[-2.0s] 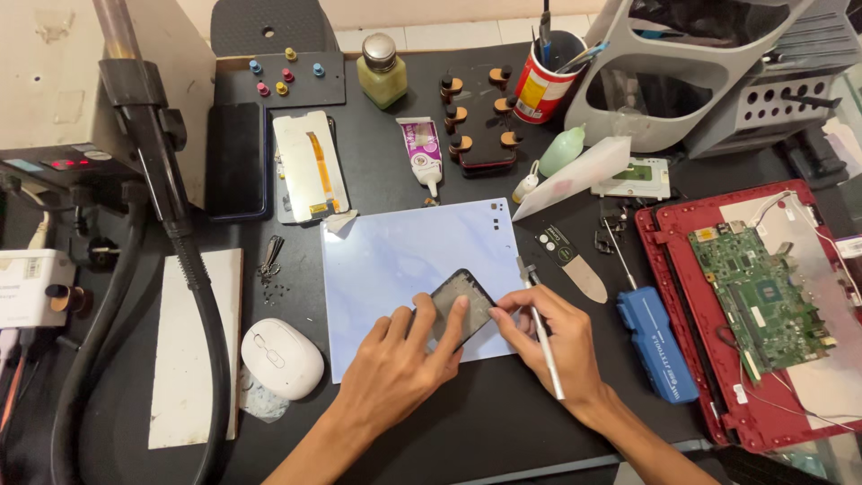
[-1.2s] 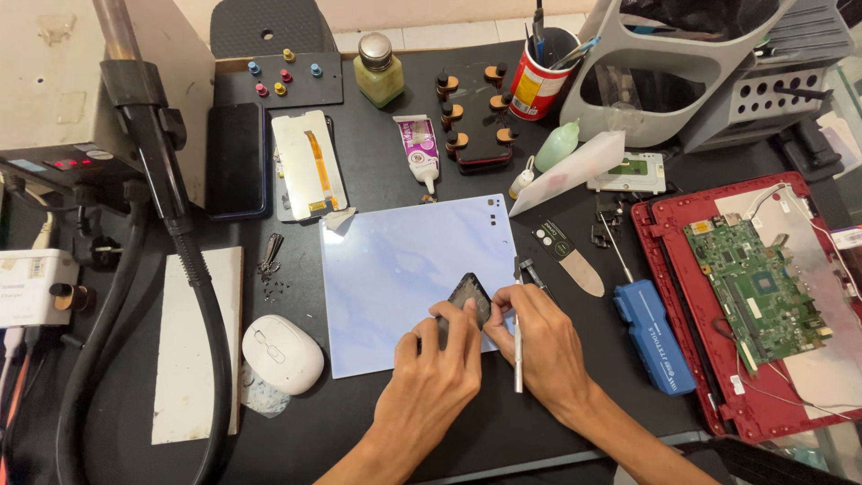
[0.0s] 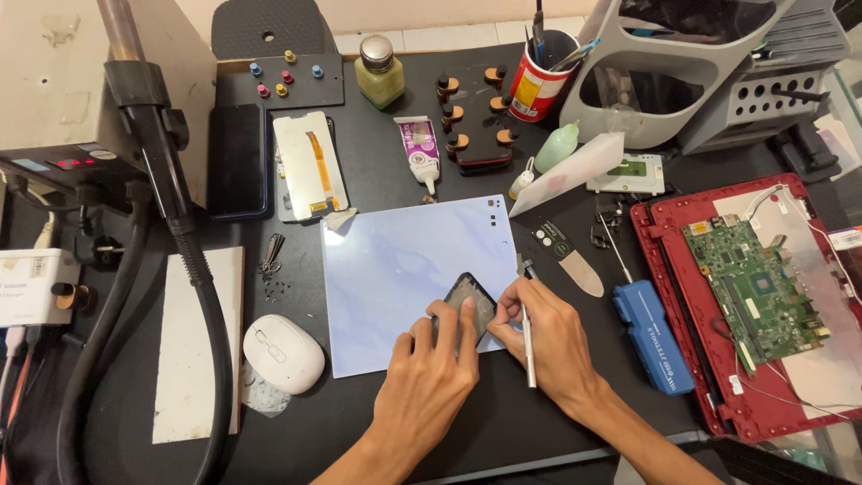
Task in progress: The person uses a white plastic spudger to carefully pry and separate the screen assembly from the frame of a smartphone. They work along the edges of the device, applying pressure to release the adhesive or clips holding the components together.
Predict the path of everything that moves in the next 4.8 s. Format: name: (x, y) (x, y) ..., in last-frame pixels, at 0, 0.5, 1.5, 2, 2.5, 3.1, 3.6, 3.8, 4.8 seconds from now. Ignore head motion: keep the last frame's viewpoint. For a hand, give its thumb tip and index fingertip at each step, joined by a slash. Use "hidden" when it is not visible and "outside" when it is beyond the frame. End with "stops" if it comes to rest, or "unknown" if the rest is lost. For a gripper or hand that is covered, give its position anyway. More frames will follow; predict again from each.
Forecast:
black smartphone frame with gray inner plate: (448, 325) (449, 327) (465, 336) (461, 344) (448, 348) stops
white-handled pry tool: (527, 326) (543, 324) (567, 293) (582, 316) (531, 335) (515, 338) (529, 340) (530, 336) (535, 334)
left hand: (444, 354)/(459, 298) (479, 357)/(463, 293) (494, 372)/(486, 295) (478, 382)/(502, 317) (460, 368)/(478, 323) (457, 375)/(468, 339) (458, 369)/(470, 332) (459, 370)/(471, 331) (466, 389)/(478, 331)
right hand: (493, 319)/(506, 307) (506, 312)/(519, 303) (534, 271)/(541, 266) (522, 312)/(524, 286) (506, 320)/(506, 303) (497, 329)/(504, 319) (507, 321)/(514, 312) stops

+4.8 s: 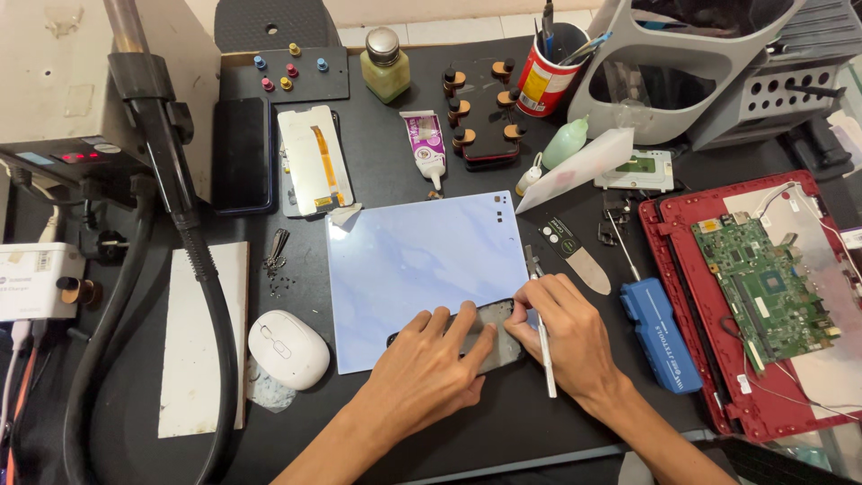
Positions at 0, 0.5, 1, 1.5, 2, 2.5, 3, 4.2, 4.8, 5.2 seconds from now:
black smartphone frame with gray inner plate: (459, 344) (469, 345) (489, 353) (473, 345) (466, 268) (430, 298) (440, 306) (449, 300) (428, 290) (443, 303)
white-handled pry tool: (541, 330) (568, 322) (573, 282) (595, 295) (587, 293) (575, 325) (560, 334) (527, 342) (557, 330) (548, 337)
left hand: (471, 385)/(484, 327) (483, 389)/(493, 328) (490, 409)/(516, 343) (475, 397)/(504, 337) (453, 322)/(384, 223) (415, 325)/(444, 258) (449, 359)/(456, 270) (463, 333)/(454, 277) (421, 312)/(446, 257) (456, 351)/(460, 272)
right hand: (515, 315)/(523, 307) (539, 308)/(542, 300) (543, 260)/(557, 258) (548, 282)/(534, 278) (536, 286)/(525, 274) (520, 309)/(499, 314) (502, 333)/(498, 329) (503, 334)/(507, 320) (514, 314)/(514, 310) (502, 324)/(501, 318)

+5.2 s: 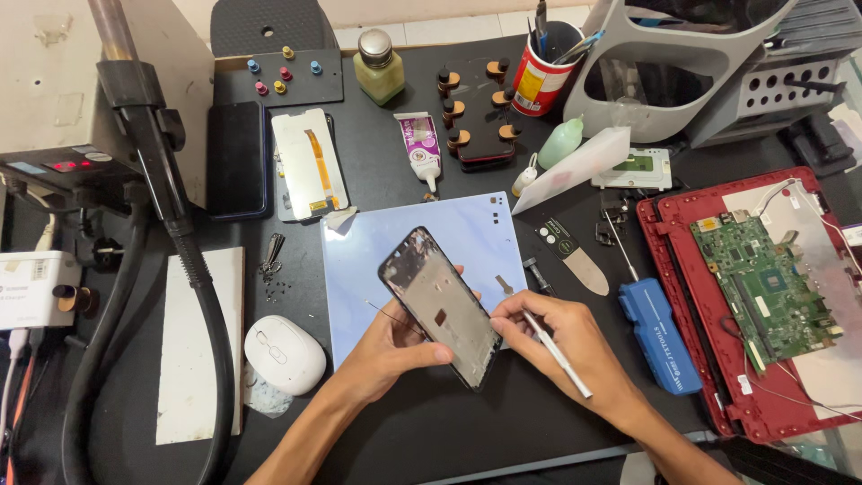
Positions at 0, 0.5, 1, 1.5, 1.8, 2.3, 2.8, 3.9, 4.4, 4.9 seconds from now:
black smartphone frame with gray inner plate: (439, 307) (450, 303) (453, 308) (452, 307) (451, 306) (429, 294) (427, 296) (459, 307) (460, 310) (452, 305)
white-handled pry tool: (545, 339) (524, 341) (525, 342) (528, 339) (528, 339) (553, 317) (568, 277) (524, 345) (525, 349) (533, 343)
left hand: (451, 356)/(456, 275) (469, 348)/(454, 275) (474, 352)/(456, 280) (473, 350)/(456, 281) (472, 347)/(454, 280) (441, 318)/(437, 266) (410, 314)/(451, 260) (476, 374)/(471, 275) (477, 375)/(470, 279) (466, 361)/(458, 274)
right hand: (499, 327)/(498, 321) (501, 327)/(505, 315) (501, 332)/(505, 318) (503, 332)/(508, 318) (503, 326)/(511, 314) (528, 300)/(536, 293) (545, 260)/(551, 249) (490, 340)/(499, 325) (491, 342)/(502, 330) (499, 335)/(508, 323)

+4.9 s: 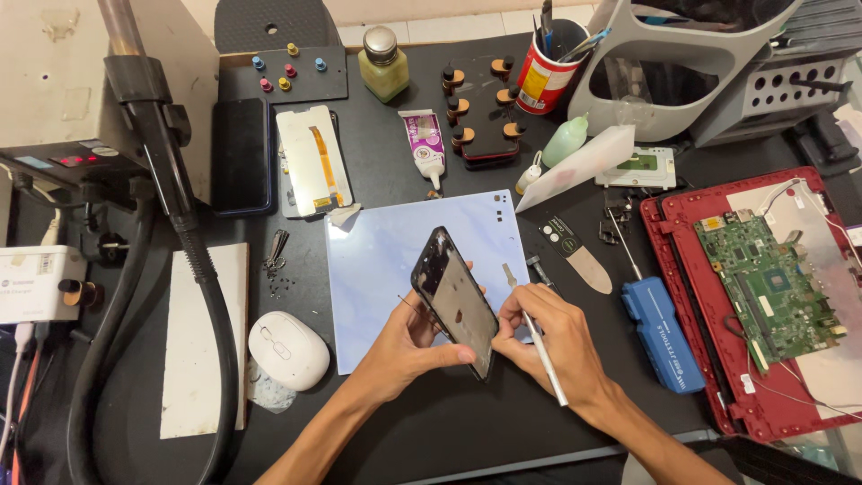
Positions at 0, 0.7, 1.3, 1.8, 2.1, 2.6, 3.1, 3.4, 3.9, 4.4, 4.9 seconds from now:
black smartphone frame with gray inner plate: (455, 302) (423, 282) (443, 277) (402, 312) stops
white-handled pry tool: (536, 339) (557, 305) (549, 334) (547, 350) (532, 382) (509, 392) (520, 389) (519, 383) (519, 378) stops
left hand: (469, 357)/(462, 271) (405, 302)/(442, 254) (436, 361)/(359, 291) (413, 362)/(442, 324) stops
right hand: (502, 332)/(512, 320) (525, 285)/(522, 275) (502, 312)/(498, 327) (517, 324)/(499, 306) (503, 367)/(504, 349) (486, 373)/(486, 361) (491, 369)/(493, 356) (491, 365)/(497, 356) (490, 360)/(491, 346) stops

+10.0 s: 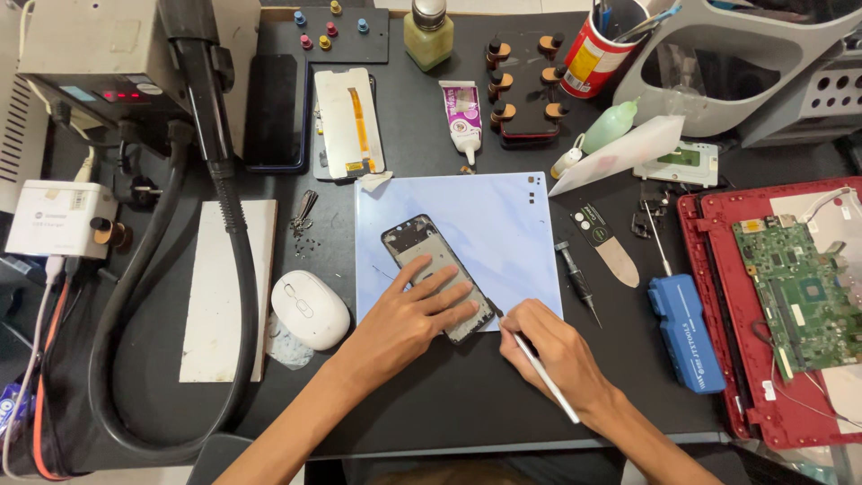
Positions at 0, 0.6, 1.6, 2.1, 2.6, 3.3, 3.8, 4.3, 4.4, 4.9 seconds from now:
black smartphone frame with gray inner plate: (438, 279) (437, 281) (439, 280) (438, 281) (437, 281) (449, 279) (452, 284) (461, 304) (462, 306) (456, 290)
white-handled pry tool: (536, 364) (539, 360) (538, 368) (537, 370) (535, 365) (560, 335) (566, 327) (600, 256) (603, 254) (596, 312)
left hand: (428, 323)/(470, 303) (430, 323)/(470, 303) (430, 326)/(471, 306) (431, 323)/(470, 305) (430, 323)/(470, 305) (457, 334)/(492, 307) (457, 339)/(497, 306) (479, 349)/(505, 329) (477, 350)/(505, 333) (459, 335)/(502, 308)
right hand: (506, 337)/(514, 327) (505, 333)/(511, 328) (507, 339)/(516, 333) (503, 341)/(512, 335) (501, 335)/(511, 329) (511, 330)/(519, 303) (538, 292)/(540, 290) (577, 232)/(578, 220) (576, 230)/(579, 218) (568, 283)/(573, 262)

